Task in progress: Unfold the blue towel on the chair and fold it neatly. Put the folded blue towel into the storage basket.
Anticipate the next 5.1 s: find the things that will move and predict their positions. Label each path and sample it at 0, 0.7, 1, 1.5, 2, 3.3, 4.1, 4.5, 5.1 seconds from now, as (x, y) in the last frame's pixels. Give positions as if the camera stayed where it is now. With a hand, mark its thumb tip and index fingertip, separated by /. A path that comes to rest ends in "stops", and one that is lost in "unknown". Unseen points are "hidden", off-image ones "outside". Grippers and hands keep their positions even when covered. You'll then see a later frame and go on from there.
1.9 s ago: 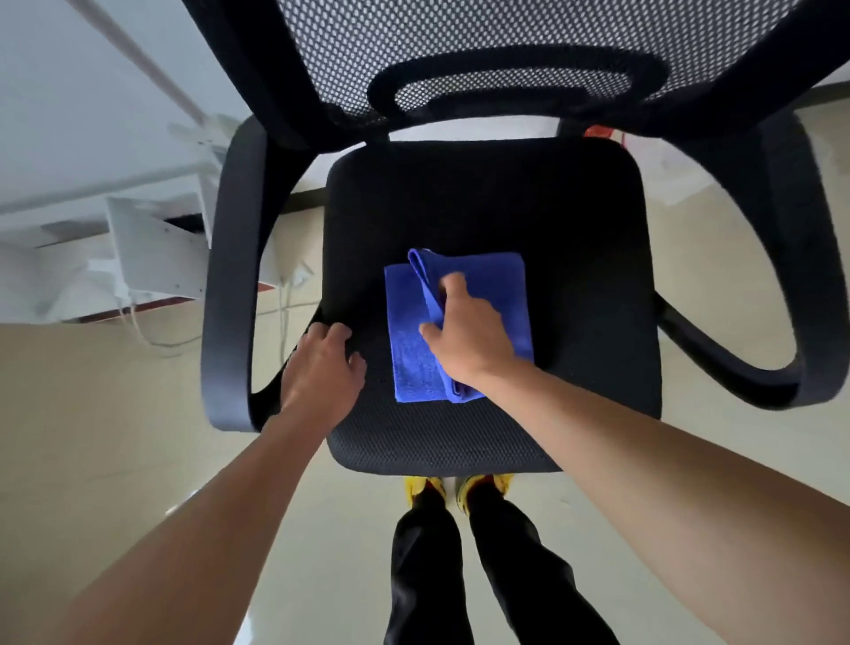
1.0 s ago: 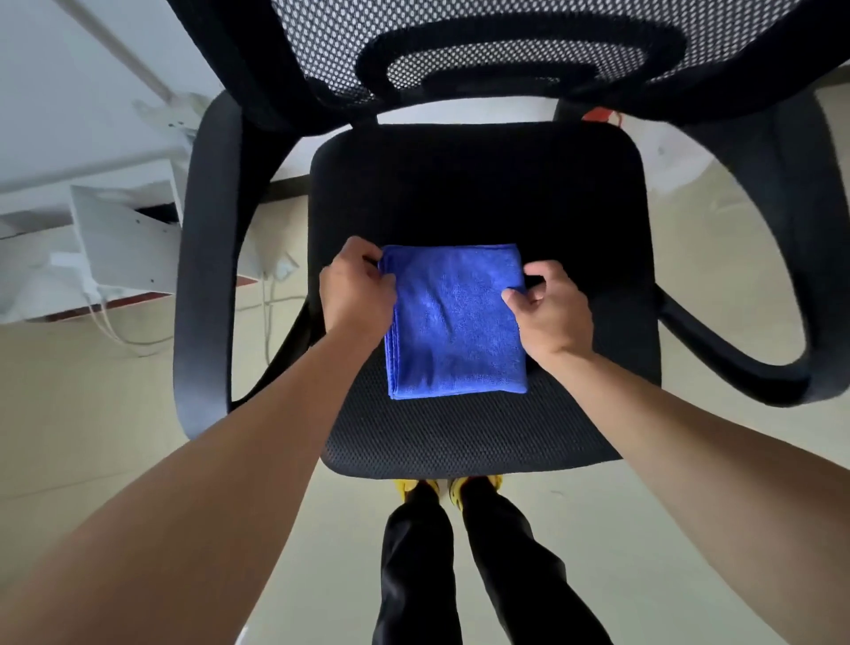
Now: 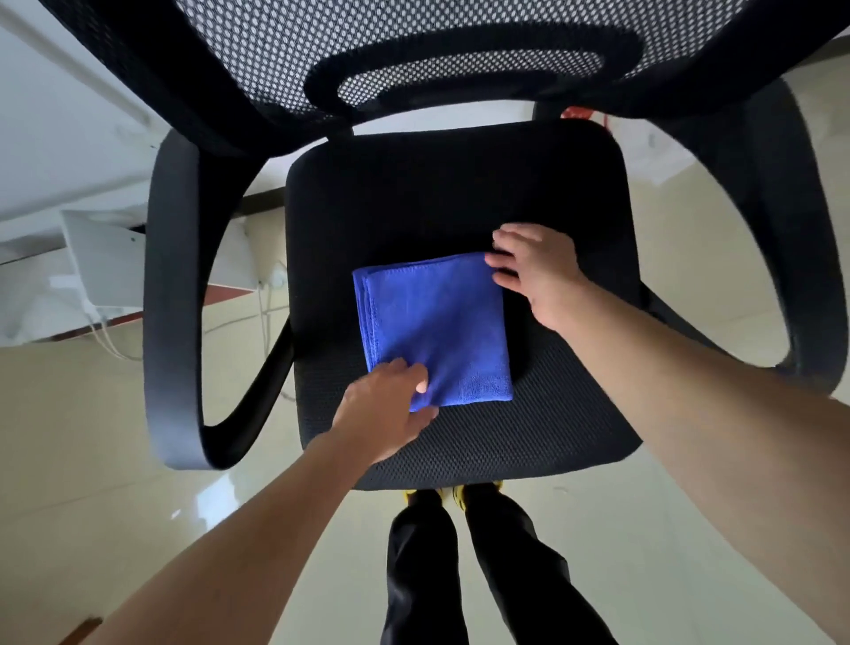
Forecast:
blue towel: (436, 330) (482, 337) (482, 344) (473, 384) (470, 385) outside hidden hidden hidden
left hand: (433, 403)/(421, 384) (438, 323)/(424, 266) (457, 297)/(496, 243) (380, 406)/(412, 377) (423, 396)/(421, 349) outside unknown
right hand: (499, 236)/(499, 232) (552, 327)/(567, 325) (538, 347)/(557, 322) (546, 436)/(532, 416) (498, 458)/(506, 438) outside unknown

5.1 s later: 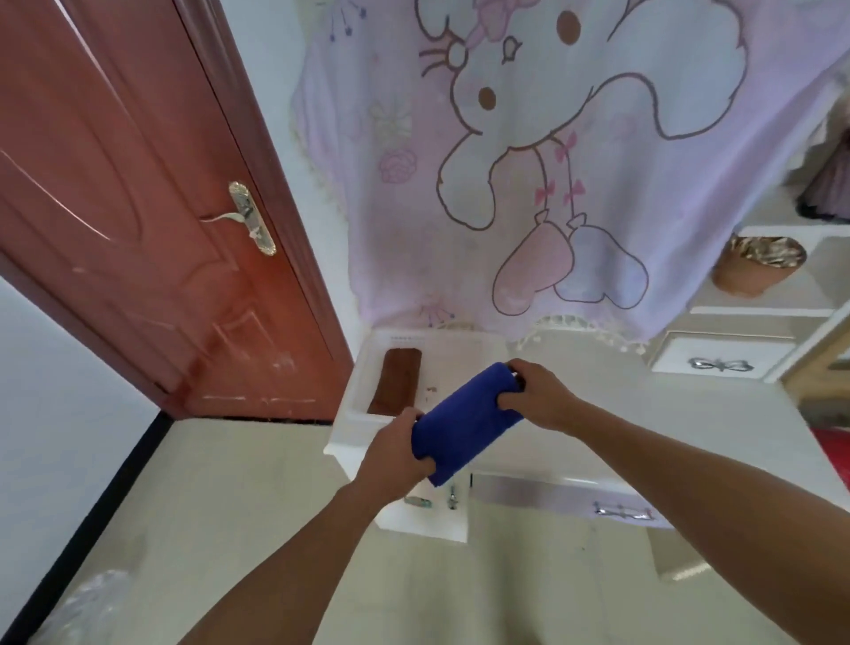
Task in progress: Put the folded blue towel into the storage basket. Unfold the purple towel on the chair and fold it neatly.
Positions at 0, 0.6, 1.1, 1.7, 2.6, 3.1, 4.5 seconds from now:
blue towel: (466, 422) (436, 369) (433, 385) (433, 383) hidden hidden hidden
left hand: (437, 464)/(432, 425) (430, 393)/(413, 377) (431, 404)/(430, 411) (431, 408)/(427, 414) outside unknown
right hand: (500, 401)/(496, 383) (447, 343)/(445, 336) (435, 360)/(439, 355) (458, 370)/(434, 363) outside unknown

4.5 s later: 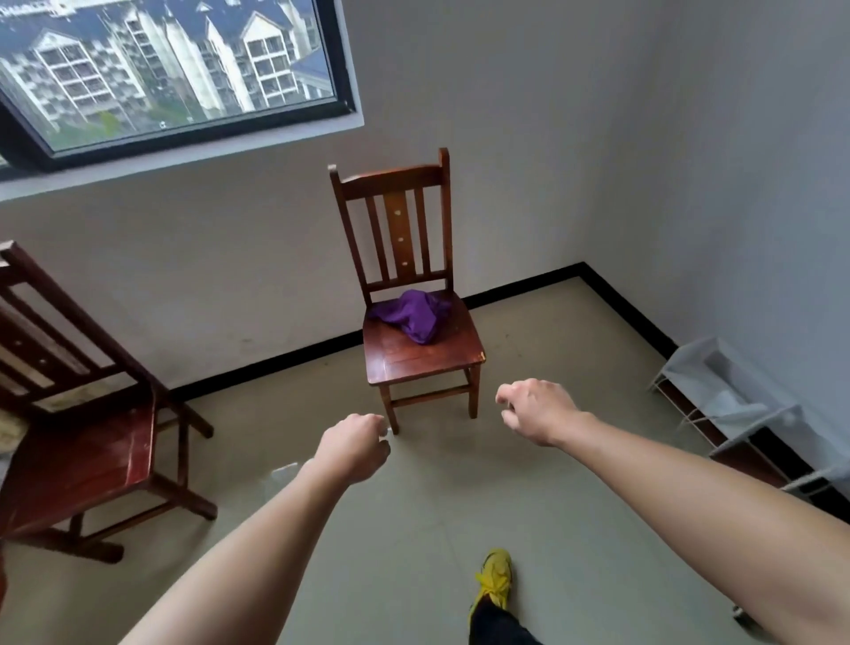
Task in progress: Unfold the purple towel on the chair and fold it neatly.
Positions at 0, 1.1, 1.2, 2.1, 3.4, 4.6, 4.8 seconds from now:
purple towel: (413, 314) (413, 314) (413, 314) (415, 325) (419, 341) (416, 322) (415, 337)
left hand: (385, 438)/(385, 428) (370, 294)/(370, 300) (377, 303)/(375, 308) (396, 308)/(397, 317) (393, 319)/(391, 327) (378, 315)/(377, 309) (377, 336)/(375, 328)
right hand: (505, 407)/(497, 397) (429, 279)/(427, 281) (432, 288)/(431, 290) (429, 332)/(426, 336) (443, 308)/(443, 313) (450, 281)/(452, 284) (450, 309)/(456, 305)

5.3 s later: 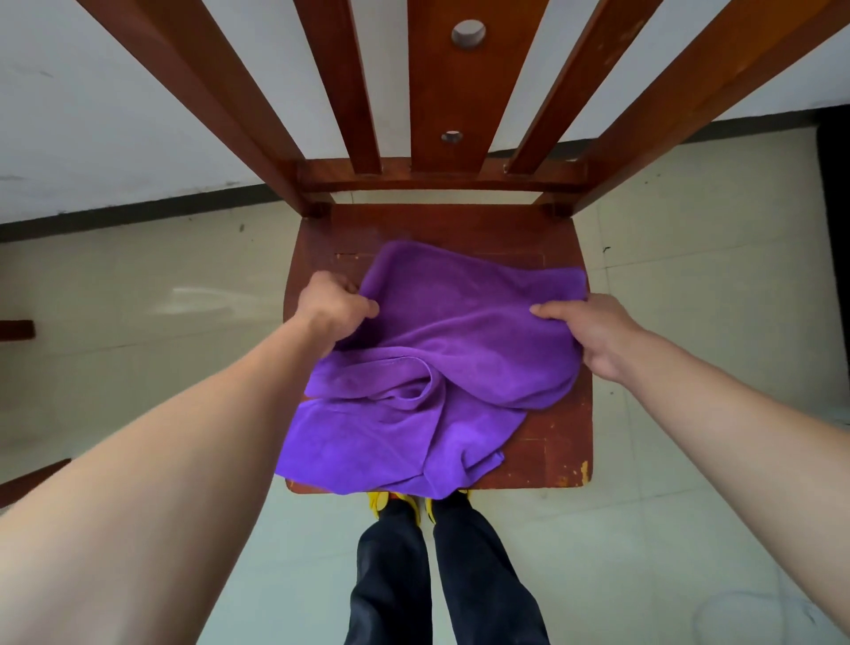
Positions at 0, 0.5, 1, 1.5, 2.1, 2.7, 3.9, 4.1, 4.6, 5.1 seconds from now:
purple towel: (436, 364) (431, 344) (433, 341) (436, 357) (436, 352) (440, 360) (438, 383) (437, 346) (449, 385) (453, 383)
left hand: (380, 305)/(361, 306) (316, 269)/(306, 224) (412, 387)/(373, 366) (354, 422)/(355, 406) (325, 340)/(311, 340) (408, 418)/(390, 412) (380, 475)/(387, 478) (360, 415)/(352, 421) (384, 505)/(371, 506) (373, 450)/(336, 462)
right hand: (526, 313)/(536, 303) (572, 245)/(586, 241) (501, 355)/(520, 381) (552, 347)/(568, 366) (579, 284)/(593, 280) (521, 409)/(528, 423) (579, 370)/(571, 383) (580, 345)/(578, 317) (529, 437)/(549, 469) (530, 490)/(554, 485)

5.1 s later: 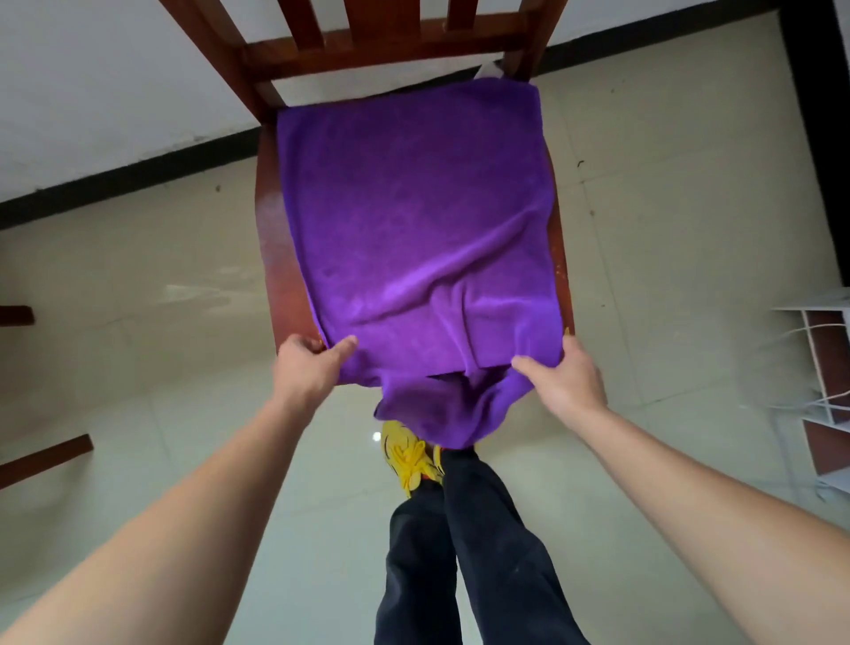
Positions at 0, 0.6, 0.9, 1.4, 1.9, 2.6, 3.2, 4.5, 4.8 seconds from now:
purple towel: (428, 266) (415, 260) (413, 250) (414, 253) (413, 247) (424, 242) (422, 240) (452, 429) (471, 533)
left hand: (358, 337)/(325, 355) (281, 330)/(267, 346) (267, 226)/(248, 230) (341, 396)/(317, 406) (275, 247)/(267, 258) (278, 136)/(272, 137) (308, 386)/(283, 384) (280, 614)/(269, 601) outside
right hand: (514, 359)/(538, 356) (571, 305)/(586, 332) (556, 225)/(558, 242) (527, 376)/(555, 381) (537, 227)/(551, 234) (530, 111)/(546, 111) (561, 372)/(554, 337) (621, 580)/(639, 618) outside

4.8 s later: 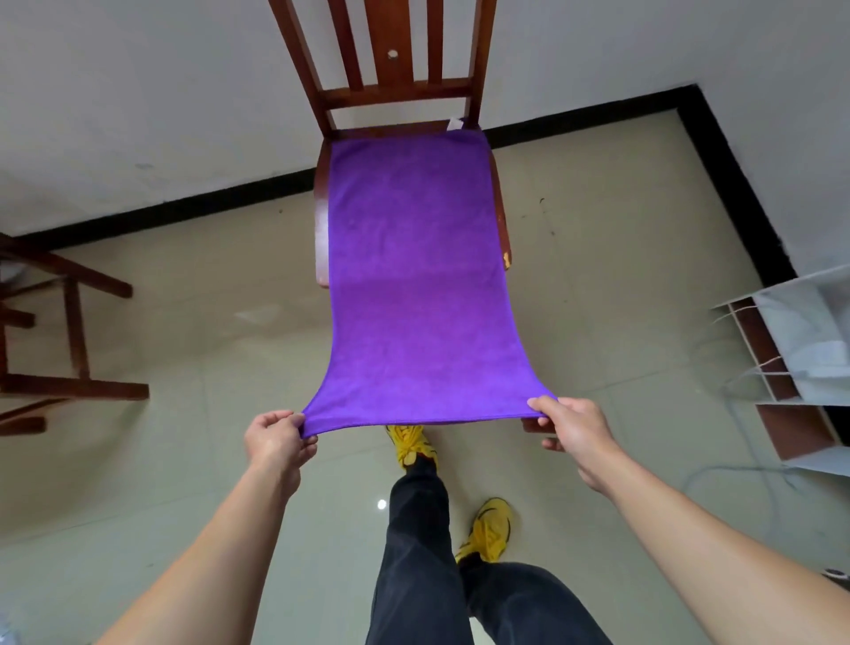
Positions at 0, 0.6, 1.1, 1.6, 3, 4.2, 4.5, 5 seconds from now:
purple towel: (418, 279) (401, 230) (398, 185) (408, 187) (406, 195) (404, 182) (404, 171) (403, 165)
left hand: (297, 419)/(292, 415) (300, 287)/(301, 288) (306, 177)/(308, 169) (322, 127)/(328, 125) (341, 240)/(327, 242) (335, 202)/(324, 201) (324, 178)/(319, 181) (340, 203)/(331, 199)
right hand: (529, 402)/(531, 413) (526, 255)/(532, 277) (501, 153)/(505, 145) (481, 125)/(479, 121) (486, 232)/(501, 228) (483, 226)/(487, 222) (481, 160)/(480, 159) (476, 197)/(479, 195)

